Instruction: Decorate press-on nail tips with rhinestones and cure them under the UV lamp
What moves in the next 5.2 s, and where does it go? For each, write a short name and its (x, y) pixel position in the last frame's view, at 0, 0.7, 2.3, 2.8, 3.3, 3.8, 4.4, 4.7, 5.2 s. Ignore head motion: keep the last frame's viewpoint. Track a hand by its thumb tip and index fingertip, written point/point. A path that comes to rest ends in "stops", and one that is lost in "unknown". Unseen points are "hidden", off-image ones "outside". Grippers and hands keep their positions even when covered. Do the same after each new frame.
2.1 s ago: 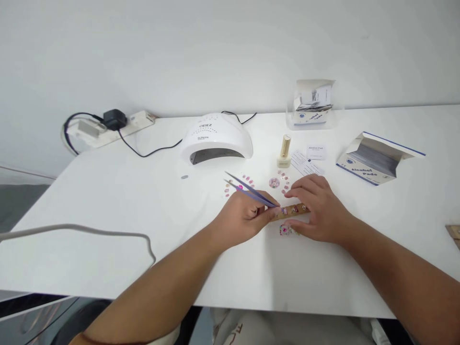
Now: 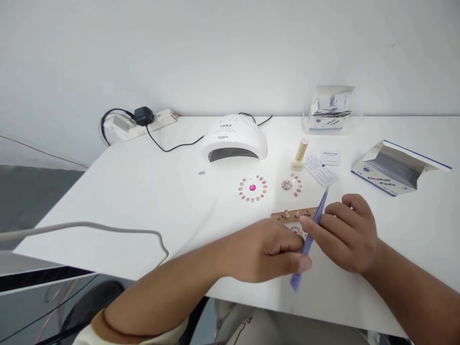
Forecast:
purple tweezers: (310, 238) (365, 200) hidden (387, 265) (381, 262) (374, 246) (376, 243) stops
clear sheet of pink rhinestones with magenta center gem: (252, 188) (253, 186) (300, 225) (299, 228) (295, 227) (294, 227) (294, 228) stops
left hand: (303, 250)/(276, 259) (266, 195)/(250, 187) (291, 224)/(296, 206) (293, 224)/(301, 215) (291, 225)/(294, 217) (292, 226)/(298, 219) (289, 224)/(297, 223) (290, 226)/(298, 224) (293, 226)/(299, 225)
right hand: (313, 223)/(299, 225) (343, 194)/(332, 185) unknown

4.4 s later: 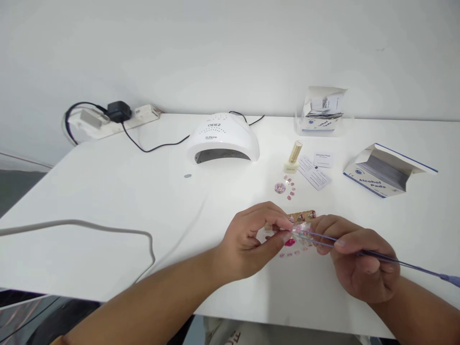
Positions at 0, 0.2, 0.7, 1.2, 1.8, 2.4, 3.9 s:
purple tweezers: (378, 256) (378, 248) (379, 252) (377, 248) (380, 254) (380, 252) (366, 237)
right hand: (372, 266)/(338, 251) (374, 258)/(340, 247) (377, 261)/(344, 252) (375, 258)/(342, 250) (380, 267)/(342, 252) (379, 263)/(345, 250) (365, 241)/(339, 234)

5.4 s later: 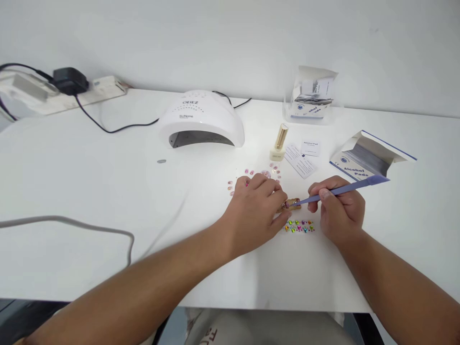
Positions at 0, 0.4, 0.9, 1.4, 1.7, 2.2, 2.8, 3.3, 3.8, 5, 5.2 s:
purple tweezers: (342, 190) (341, 189) (342, 194) (346, 201) (348, 203) (348, 201) (348, 200) (353, 200) (347, 196) stops
left hand: (287, 210)/(283, 206) (286, 206)/(281, 207) (287, 208)/(282, 205) (279, 208)/(283, 211) (280, 210)/(280, 218) (276, 210)/(279, 218) (277, 211)/(280, 217) (284, 215)/(284, 203) (287, 208)/(282, 207) stops
right hand: (319, 191)/(312, 197) (317, 192)/(312, 197) (320, 193)/(313, 199) (335, 201)/(325, 205) (336, 204)/(326, 208) (341, 200)/(330, 204) (340, 199)/(329, 201) (330, 197)/(319, 198) (322, 194)/(312, 197) (319, 194)/(310, 197) (322, 194)/(314, 197)

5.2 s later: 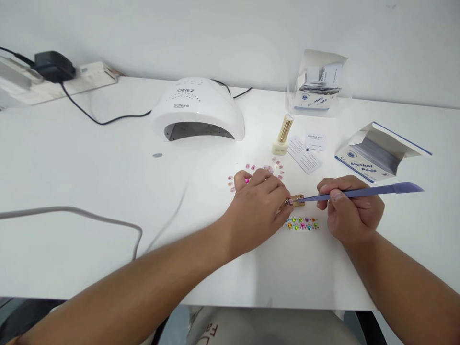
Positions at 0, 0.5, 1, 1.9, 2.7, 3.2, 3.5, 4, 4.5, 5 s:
purple tweezers: (358, 193) (351, 190) (345, 182) (363, 205) (246, 190) (247, 202) (246, 205) (247, 203) (248, 206) (252, 203)
left hand: (291, 202)/(284, 206) (291, 203)/(283, 206) (292, 203)/(284, 206) (283, 207)/(289, 205) (288, 205)/(283, 210) (285, 204)/(286, 205) (285, 205)/(286, 208) (286, 204)/(286, 207) (287, 205)/(288, 209) (292, 203)/(288, 207)
right hand: (330, 191)/(321, 194) (323, 191)/(314, 194) (324, 183)/(317, 188) (340, 189)/(336, 169) (306, 205)/(300, 179) (290, 208)/(289, 199) (290, 207)/(294, 205) stops

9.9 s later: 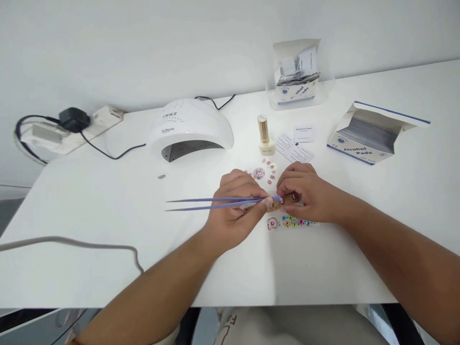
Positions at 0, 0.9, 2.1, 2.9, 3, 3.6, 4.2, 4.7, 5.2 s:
purple tweezers: (226, 202) (282, 189) (365, 157) (354, 166) (358, 186) (317, 254) (327, 234) (352, 244) (339, 234)
clear sheet of pink rhinestones with magenta center gem: (240, 177) (240, 177) (238, 184) (231, 178) (230, 180) (241, 204) (249, 203) (251, 193) (253, 207)
left hand: (271, 198)/(269, 206) (269, 217)/(263, 234) (242, 202)/(239, 177) (234, 184)/(235, 175) (233, 183)/(235, 176) (240, 202)/(245, 196) (238, 202)/(230, 210) (233, 193)/(226, 205) (241, 202)/(241, 204)
right hand: (284, 206)/(285, 204) (287, 210)/(263, 219) (351, 158)/(338, 146) (342, 171)/(327, 162) (342, 191)/(323, 180) (305, 259)/(270, 255) (312, 241)/(290, 230) (336, 246)/(317, 235) (328, 242)/(302, 230)

